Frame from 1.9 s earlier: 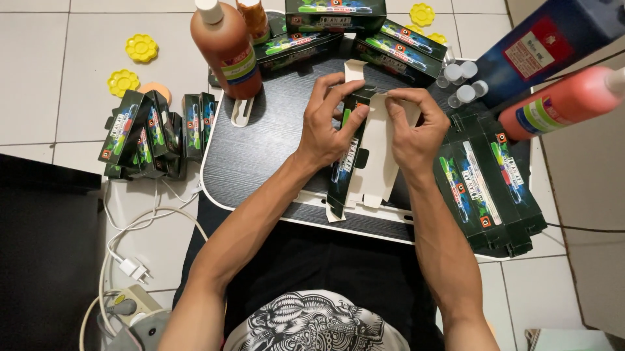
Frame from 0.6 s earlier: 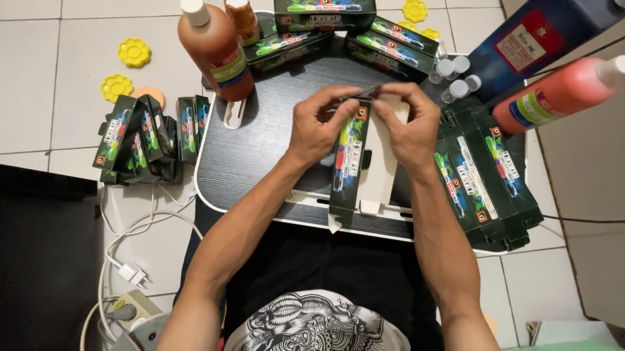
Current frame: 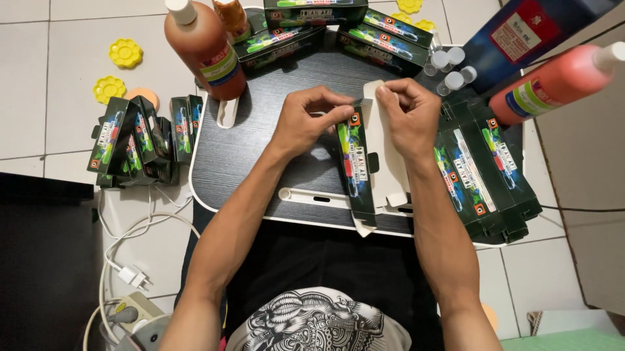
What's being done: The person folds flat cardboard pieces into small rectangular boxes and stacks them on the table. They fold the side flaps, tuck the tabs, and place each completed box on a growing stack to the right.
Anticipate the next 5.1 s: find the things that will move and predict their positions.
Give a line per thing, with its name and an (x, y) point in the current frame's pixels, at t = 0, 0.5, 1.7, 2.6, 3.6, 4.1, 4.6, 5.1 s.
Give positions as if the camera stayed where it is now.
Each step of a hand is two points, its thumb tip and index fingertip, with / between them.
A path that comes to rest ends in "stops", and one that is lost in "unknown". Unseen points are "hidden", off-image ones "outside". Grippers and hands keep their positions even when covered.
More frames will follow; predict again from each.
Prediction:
dark green printed carton, partly folded: (371, 158) (371, 136) (377, 73) (380, 58) (388, 60) (391, 63) (421, 100) (375, 127)
left hand: (353, 110)/(350, 101) (342, 107)/(333, 95) (349, 108)/(332, 94) (354, 116)/(347, 115) (352, 114)/(348, 114) (353, 114)/(349, 114) (370, 149)/(371, 143) (372, 153)/(352, 84)
right hand: (380, 88)/(379, 86) (372, 93)/(375, 94) (374, 107)/(383, 96) (350, 113)/(358, 113) (349, 115)/(354, 119) (354, 120)/(354, 119) (457, 77)/(413, 67) (373, 101)/(376, 73)

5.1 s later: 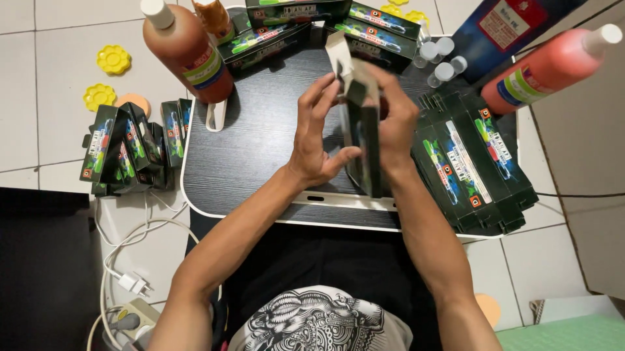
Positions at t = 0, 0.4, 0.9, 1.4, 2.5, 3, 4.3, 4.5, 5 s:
dark green printed carton, partly folded: (361, 125) (357, 126) (358, 125) (352, 120) (359, 140) (354, 102) (361, 49) (354, 51) (354, 51)
left hand: (359, 151)/(335, 82) (357, 149)/(336, 90) (358, 153)/(339, 99) (338, 132)/(330, 101) (345, 136)/(335, 103) (343, 129)/(336, 113) (350, 110)/(348, 108) (348, 110)/(346, 109) (346, 107)/(347, 107)
right hand: (358, 98)/(361, 69) (361, 104)/(360, 89) (362, 109)/(364, 97) (360, 105)/(352, 104) (355, 107)/(361, 106) (358, 128)/(362, 126) (354, 105)/(359, 101) (356, 105)/(361, 100) (350, 105)/(355, 99)

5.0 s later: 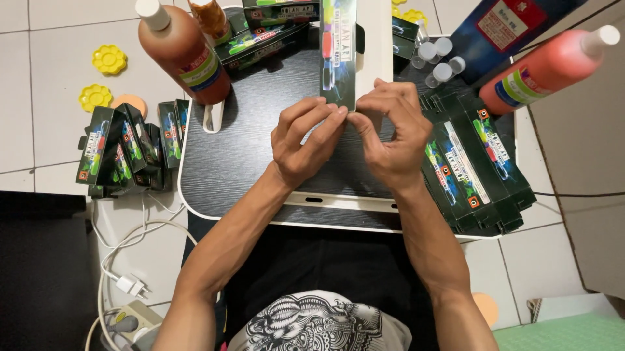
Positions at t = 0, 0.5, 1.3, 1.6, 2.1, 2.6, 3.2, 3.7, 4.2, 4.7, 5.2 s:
dark green printed carton, partly folded: (353, 54) (364, 56) (363, 57) (358, 58) (353, 58) (340, 64) (330, 99) (333, 100) (336, 102) (336, 101) (335, 106)
left hand: (344, 110)/(345, 110) (351, 116)/(350, 112) (331, 107)/(334, 91) (337, 113)/(336, 93) (340, 119)/(334, 95) (291, 85)/(267, 48) (280, 89)/(272, 68) (281, 102)/(277, 83) (285, 93)/(281, 83) (286, 91)/(285, 81) (292, 91)/(284, 92)
right hand: (349, 108)/(353, 102) (344, 112)/(346, 112) (340, 111)/(346, 121) (344, 111)/(346, 126) (339, 111)/(342, 127) (359, 116)/(357, 127) (386, 131)/(374, 128) (383, 106)/(400, 86) (389, 92)/(396, 89) (382, 102)/(386, 82) (379, 96)/(387, 95)

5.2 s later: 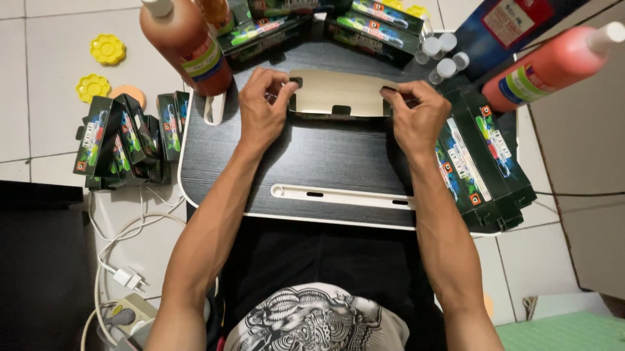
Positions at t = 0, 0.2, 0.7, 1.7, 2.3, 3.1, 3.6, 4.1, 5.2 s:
dark green printed carton, partly folded: (340, 98) (339, 95) (339, 96) (339, 98) (339, 100) (340, 101) (409, 32) (395, 13) (406, 27)
left hand: (296, 81)/(289, 82) (295, 78)/(291, 78) (306, 92)/(298, 73) (309, 101)/(302, 80) (304, 101)/(301, 81) (306, 101)/(301, 83) (314, 102)/(312, 102) (319, 109)/(314, 107) (319, 111)/(316, 105)
right hand: (384, 89)/(392, 88) (388, 84)/(389, 82) (387, 100)/(383, 86) (363, 110)/(379, 83) (378, 105)/(378, 92) (373, 117)/(380, 98) (435, 71)/(455, 59) (414, 41)/(428, 34) (429, 184)/(456, 153)

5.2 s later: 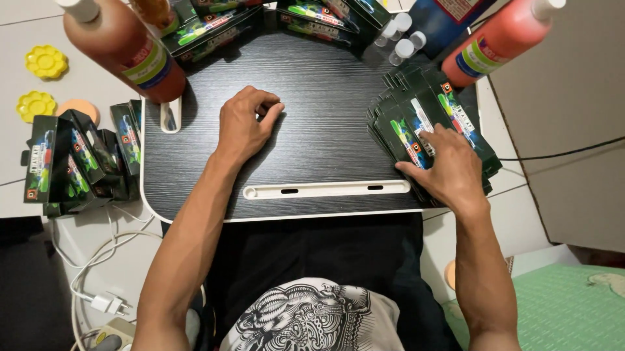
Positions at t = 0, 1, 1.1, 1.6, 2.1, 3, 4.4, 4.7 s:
flat dark green printed carton blank: (433, 135) (433, 135) (433, 135) (433, 135) (433, 135) (433, 135) (431, 141) (402, 123)
left hand: (281, 108)/(277, 102) (282, 107)/(277, 102) (281, 108)/(276, 103) (281, 105)/(278, 106) (280, 106)/(277, 105) (281, 107)/(277, 105) (282, 105)/(277, 104) (297, 112)/(297, 115)
right hand: (400, 168)/(421, 134) (406, 155)/(408, 153) (397, 154)/(409, 152) (439, 127)/(474, 103) (437, 127)/(481, 131) (438, 126)/(476, 107) (486, 109)/(487, 108) (466, 99)/(473, 93)

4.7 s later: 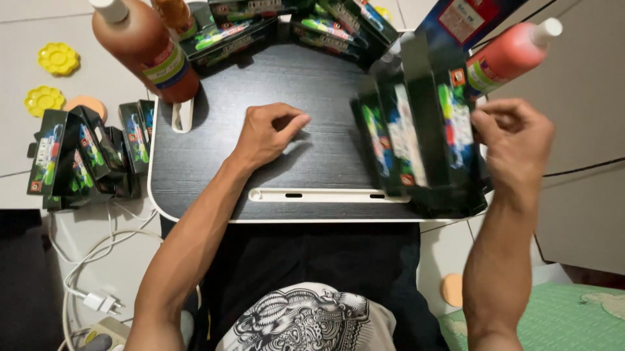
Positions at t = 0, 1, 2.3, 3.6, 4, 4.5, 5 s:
flat dark green printed carton blank: (412, 132) (299, 112) (316, 109) (286, 105) (286, 106) (282, 107) (280, 109)
left hand: (307, 119)/(307, 121) (281, 101)/(288, 86) (274, 101)/(272, 87) (312, 144)/(305, 141) (310, 143)/(300, 140) (307, 146)/(289, 148) (306, 152)/(271, 129)
right hand: (469, 114)/(475, 109) (289, 140)/(304, 103) (361, 131)/(364, 137) (327, 131)/(330, 129) (314, 137)/(332, 128) (314, 138)/(335, 115) (313, 135)/(341, 110)

